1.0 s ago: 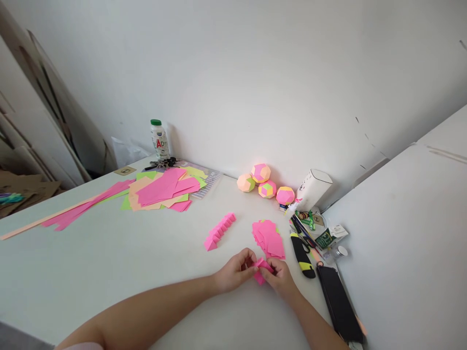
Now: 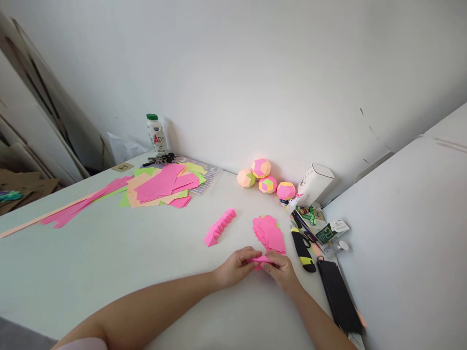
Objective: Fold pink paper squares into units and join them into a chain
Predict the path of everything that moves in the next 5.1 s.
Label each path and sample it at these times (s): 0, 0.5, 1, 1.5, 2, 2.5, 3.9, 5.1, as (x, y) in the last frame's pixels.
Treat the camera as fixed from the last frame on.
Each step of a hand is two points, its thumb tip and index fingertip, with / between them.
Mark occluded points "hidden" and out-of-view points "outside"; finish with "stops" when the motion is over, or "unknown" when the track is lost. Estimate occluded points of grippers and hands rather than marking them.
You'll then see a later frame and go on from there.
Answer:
left hand: (259, 263)/(265, 258) (259, 263)/(266, 257) (259, 263)/(265, 253) (259, 264)/(263, 259) (258, 267)/(267, 258) (257, 264)/(266, 264) (257, 267)/(263, 268) (259, 263)/(259, 261)
right hand: (262, 264)/(258, 265) (262, 264)/(259, 268) (262, 264)/(263, 273) (261, 265)/(265, 275) (261, 266)/(261, 273) (262, 263)/(265, 266) (263, 260)/(262, 265) (261, 262)/(257, 260)

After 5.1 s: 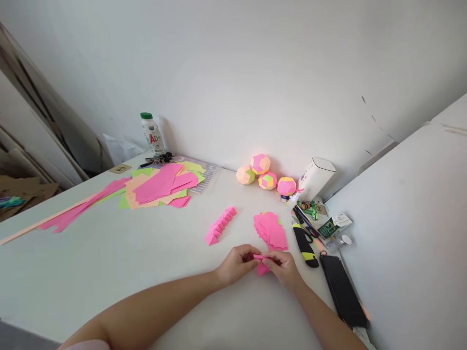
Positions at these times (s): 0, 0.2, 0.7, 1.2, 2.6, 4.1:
left hand: (261, 259)/(261, 257) (261, 258)/(261, 259) (260, 258)/(259, 263) (260, 259)/(256, 265) (256, 262)/(256, 264) (257, 249)/(251, 248)
right hand: (263, 259)/(259, 256) (263, 259)/(259, 258) (263, 260)/(260, 262) (263, 261)/(260, 263) (266, 262)/(269, 266) (267, 256)/(263, 254)

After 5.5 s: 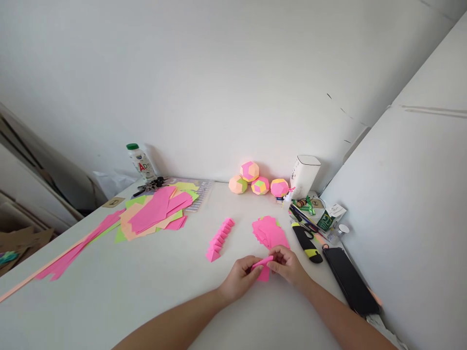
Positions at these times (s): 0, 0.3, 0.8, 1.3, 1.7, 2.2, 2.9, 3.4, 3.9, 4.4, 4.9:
left hand: (263, 265)/(270, 266) (264, 266)/(271, 263) (264, 266)/(272, 266) (265, 266)/(271, 271) (265, 266)/(270, 273) (265, 265)/(269, 273) (265, 266)/(265, 273) (264, 266)/(264, 274) (264, 264)/(260, 275) (261, 261)/(262, 268) (262, 269)/(260, 272)
right hand: (268, 263)/(269, 258) (267, 263)/(266, 261) (267, 263)/(266, 263) (268, 262)/(267, 265) (269, 260)/(270, 265) (272, 258)/(270, 263) (266, 265)/(263, 267) (267, 264)/(265, 269) (267, 263)/(267, 270) (269, 259)/(270, 266) (265, 267)/(264, 275)

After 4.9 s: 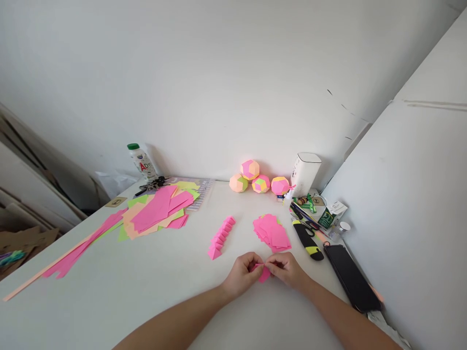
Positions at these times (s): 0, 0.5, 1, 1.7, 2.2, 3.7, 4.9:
small pink paper square: (264, 272) (265, 272) (266, 279) (262, 267) (264, 260) (262, 270) (260, 264)
left hand: (263, 267)/(261, 270) (260, 259)/(257, 263) (264, 271)/(261, 274) (259, 254)/(257, 261) (258, 255)/(262, 254) (266, 266)/(266, 258) (263, 262)/(263, 258)
right hand: (266, 265)/(265, 273) (270, 263)/(272, 271) (270, 270)/(271, 276) (270, 256)/(271, 262) (268, 259)/(271, 265) (267, 262)/(265, 261) (266, 265)/(260, 263)

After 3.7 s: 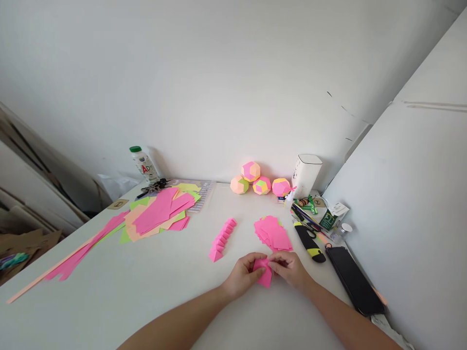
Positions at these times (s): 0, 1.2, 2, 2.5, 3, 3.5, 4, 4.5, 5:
small pink paper square: (263, 271) (262, 265) (263, 269) (263, 270) (262, 270) (262, 272) (264, 276) (265, 280) (267, 281)
left hand: (268, 267)/(268, 259) (265, 264)/(265, 260) (266, 264)/(263, 269) (265, 264)/(263, 268) (265, 264)/(261, 269) (263, 266)/(261, 270) (264, 269)/(262, 275) (265, 272)/(259, 277) (268, 272)/(254, 278)
right hand: (268, 263)/(266, 263) (267, 266)/(262, 264) (266, 266)/(264, 270) (266, 266)/(264, 272) (266, 267)/(265, 275) (268, 268)/(274, 279) (270, 272)/(274, 280) stops

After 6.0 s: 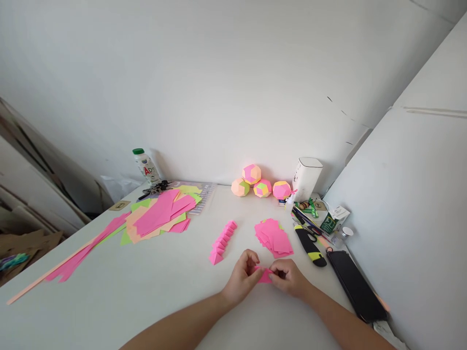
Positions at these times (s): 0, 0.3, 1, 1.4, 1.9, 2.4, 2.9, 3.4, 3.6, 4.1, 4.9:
small pink paper square: (265, 275) (266, 276) (264, 263) (265, 264) (266, 267) stops
left hand: (264, 266)/(256, 267) (267, 270)/(261, 277) (266, 267)/(266, 274) (262, 261)/(258, 258) (265, 265)/(263, 261) stops
right hand: (269, 276)/(276, 283) (269, 269)/(274, 277) (270, 264)/(270, 268) (271, 265)/(271, 269) (270, 264)/(267, 262) (270, 266)/(266, 262) stops

